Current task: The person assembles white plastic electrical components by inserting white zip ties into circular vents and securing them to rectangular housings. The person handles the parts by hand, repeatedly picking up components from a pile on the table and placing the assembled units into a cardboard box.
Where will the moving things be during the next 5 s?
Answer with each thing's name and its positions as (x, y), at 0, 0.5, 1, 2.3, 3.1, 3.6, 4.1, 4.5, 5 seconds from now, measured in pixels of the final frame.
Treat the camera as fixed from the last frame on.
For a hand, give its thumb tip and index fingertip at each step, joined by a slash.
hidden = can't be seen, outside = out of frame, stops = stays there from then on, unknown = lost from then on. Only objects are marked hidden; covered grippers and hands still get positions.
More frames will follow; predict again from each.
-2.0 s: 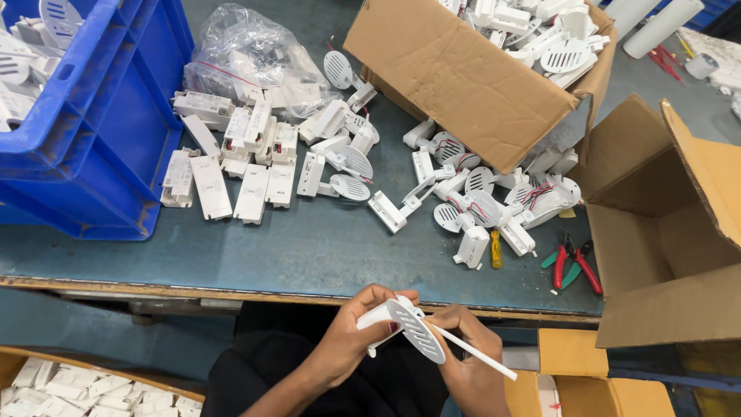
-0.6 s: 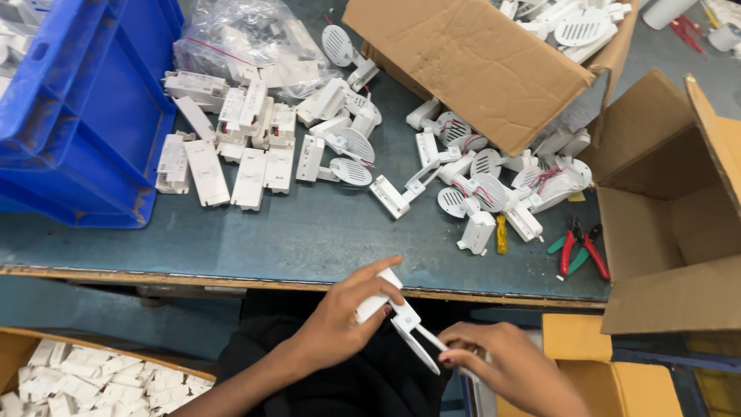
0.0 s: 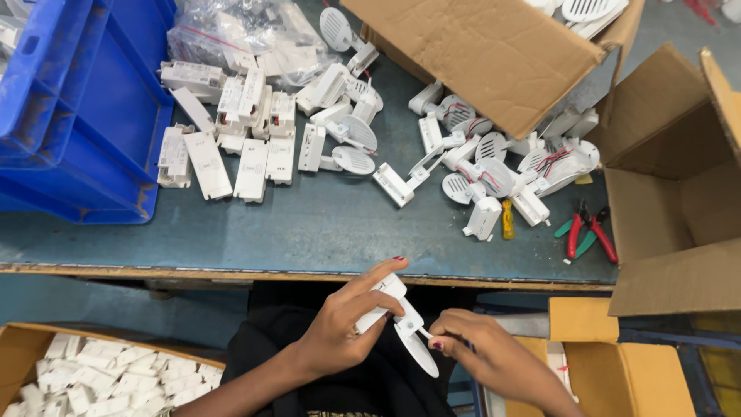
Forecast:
white fixture with round vent: (403, 320) (404, 315) (402, 312) (394, 293) (395, 292) (394, 296) (399, 302) (400, 304) (396, 292)
thin white tube: (428, 335) (430, 324) (443, 323) (431, 309) (437, 303) (425, 306) (434, 311) (427, 309) (423, 289)
left hand: (385, 321)/(393, 314) (388, 313)/(394, 294) (386, 312)/(394, 298) (377, 296)/(380, 282) (378, 293)/(376, 279) (378, 296)/(377, 280) (377, 308)/(385, 303) (385, 316)/(391, 321) (383, 301)/(386, 310)
right hand: (434, 345)/(438, 343) (429, 331)/(432, 324) (424, 329)/(429, 319) (433, 314)/(423, 308) (441, 309)/(436, 306) (431, 311)/(422, 309) (427, 319)/(424, 311) (420, 316)/(419, 311) (426, 298)/(428, 286)

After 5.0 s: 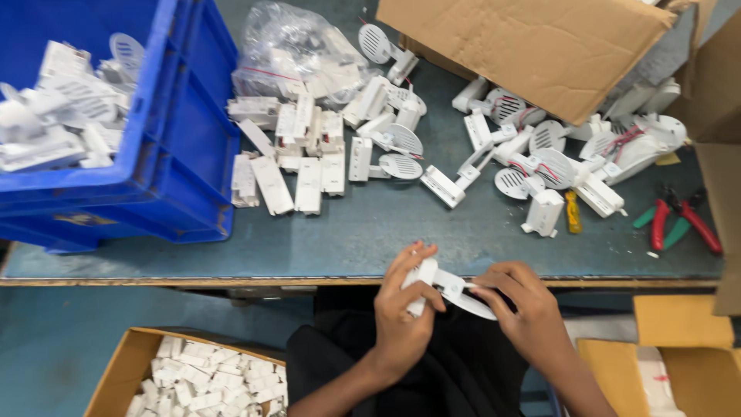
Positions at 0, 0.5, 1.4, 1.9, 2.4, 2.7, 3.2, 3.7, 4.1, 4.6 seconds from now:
white fixture with round vent: (446, 290) (458, 283) (455, 283) (452, 285) (443, 280) (447, 285) (458, 301) (447, 287) stops
thin white tube: (475, 286) (481, 286) (493, 286) (487, 289) (484, 283) (478, 290) (481, 290) (485, 289) (485, 295) (488, 295)
left hand: (433, 298)/(435, 307) (429, 294)/(433, 301) (435, 300)/(436, 305) (434, 302)/(435, 311) (424, 287)/(423, 303) (428, 301)/(427, 309) (440, 316)/(438, 325) (428, 303)/(426, 312) (429, 305)/(429, 314) (432, 288)/(424, 291)
right hand: (478, 296)/(479, 283) (483, 292)/(478, 284) (480, 298)/(480, 286) (489, 296)/(496, 294) (504, 289)/(486, 292) (481, 294)/(470, 294) (480, 311)/(488, 309) (502, 278)/(477, 287) (484, 302)/(480, 305) (505, 275)/(478, 300)

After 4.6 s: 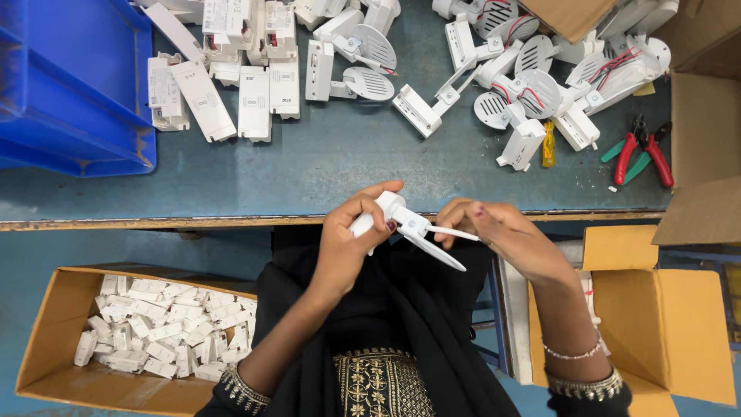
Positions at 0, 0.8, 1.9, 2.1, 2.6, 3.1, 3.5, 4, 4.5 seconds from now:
white fixture with round vent: (405, 224) (409, 221) (399, 236) (399, 234) (401, 234) (392, 232) (397, 238) (395, 191) (394, 170)
thin white tube: (453, 233) (461, 223) (448, 218) (449, 221) (455, 225) (444, 222) (450, 218) (443, 190) (425, 159)
left hand: (392, 225)/(382, 230) (372, 204)/(386, 217) (352, 224)/(369, 229) (353, 222)/(370, 225) (356, 222)/(373, 227) (344, 220)/(362, 222) (347, 229)/(365, 230) (346, 179)/(365, 188) (397, 158)/(396, 131)
right hand: (472, 210)/(442, 238) (457, 230)/(449, 219) (442, 226)/(432, 228) (444, 226)/(432, 224) (438, 234)/(431, 223) (448, 227)/(433, 213) (442, 224)/(431, 223) (471, 196)/(468, 187) (442, 155)/(439, 155)

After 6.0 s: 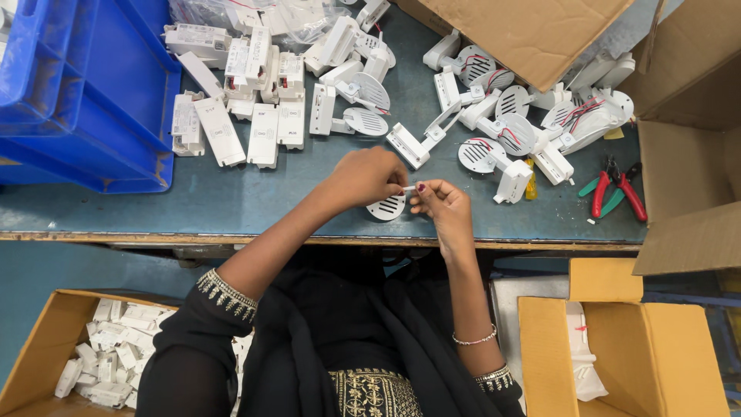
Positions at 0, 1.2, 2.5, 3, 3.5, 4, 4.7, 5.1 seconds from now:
white fixture with round vent: (380, 199) outside (339, 36) stops
thin white tube: (410, 188) outside hidden hidden hidden hidden hidden hidden
white fixture with round vent: (459, 59) (459, 59) (477, 55) (471, 62) (415, 175) (416, 204) stops
thin white tube: hidden hidden hidden hidden hidden (663, 393) (484, 186) (482, 183)
white fixture with round vent: (426, 138) (433, 138) hidden hidden (380, 124) stops
left hand: (398, 193)/(400, 187) (378, 4)/outside (491, 26)/(497, 19) outside (464, 173)/(460, 163) (439, 195)/(443, 195) (427, 200)/(431, 196) (425, 197)/(430, 197)
right hand: (421, 185)/(415, 187) (422, 149)/(452, 123) (492, 224)/(492, 207) unknown

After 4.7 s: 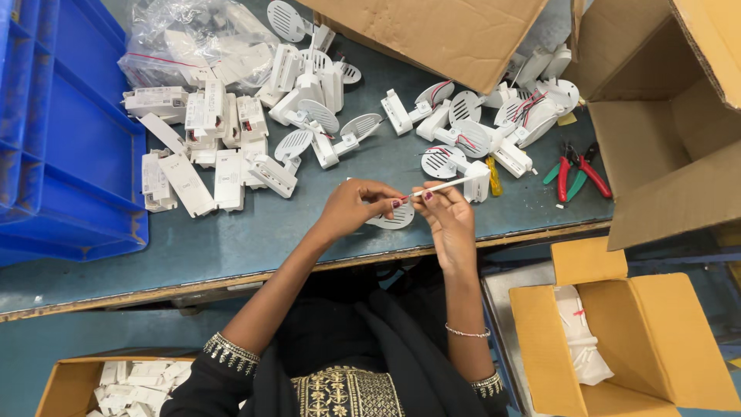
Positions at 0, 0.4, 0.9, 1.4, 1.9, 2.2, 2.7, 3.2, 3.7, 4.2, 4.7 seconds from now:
white fixture with round vent: (388, 211) (383, 212) (381, 214) (381, 217) (371, 206) (371, 210) (380, 213) (388, 206) stops
thin white tube: (447, 184) (444, 182) (442, 189) (437, 192) (420, 194) (422, 210) (435, 215) (431, 209) (424, 202) (416, 202) (412, 200)
left hand: (395, 206)/(400, 201) (393, 203)/(399, 202) (392, 204)/(397, 204) (392, 208)/(396, 205) (380, 222)/(406, 189) (378, 228)/(406, 196) (377, 205)/(395, 195) (395, 183)/(375, 207) stops
right hand: (431, 196)/(428, 185) (426, 193)/(424, 186) (424, 197)/(421, 189) (411, 203)/(411, 197) (402, 212)/(399, 205) (396, 212)/(393, 205) (408, 220)/(402, 216) (407, 211)/(400, 211) (404, 210)/(400, 205) (395, 206)/(392, 210) (397, 204)/(394, 206)

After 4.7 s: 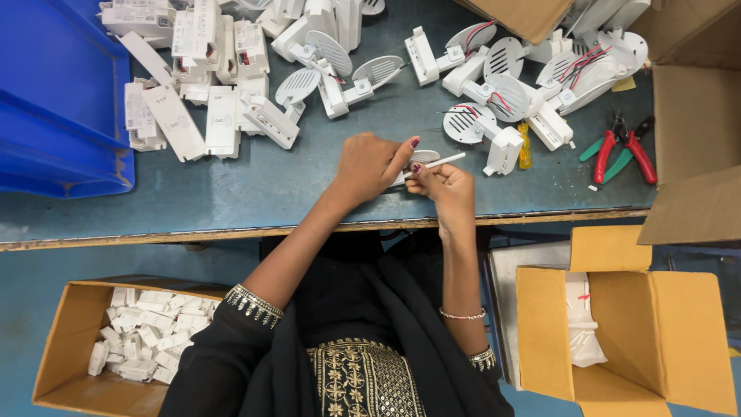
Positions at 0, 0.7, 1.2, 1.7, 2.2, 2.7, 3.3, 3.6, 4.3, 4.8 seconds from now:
white fixture with round vent: (402, 168) (402, 171) (402, 171) (401, 170) (404, 169) outside (372, 36) stops
white fixture with round vent: (447, 53) (447, 53) (447, 53) (447, 53) (447, 53) (447, 53) (483, 50) (496, 53) (412, 180) (367, 182)
thin white tube: hidden hidden hidden hidden hidden hidden hidden hidden (610, 293) (516, 203)
left hand: (415, 145)/(395, 168) (415, 146)/(397, 167) (416, 147)/(399, 166) (415, 146)/(398, 167) (422, 152)/(416, 151) outside (460, 29)/(460, 21) (452, 11)/(456, 8) (411, 151)/(418, 146) (416, 171)/(421, 174)
right hand: (418, 167)/(414, 169) (416, 170)/(412, 170) (419, 170)/(414, 171) (412, 174)/(408, 174) (418, 174)/(411, 173) (573, 251)/(564, 242) (616, 315)/(616, 322) (569, 291)/(564, 287) (615, 311)/(619, 309) (491, 208)/(493, 201)

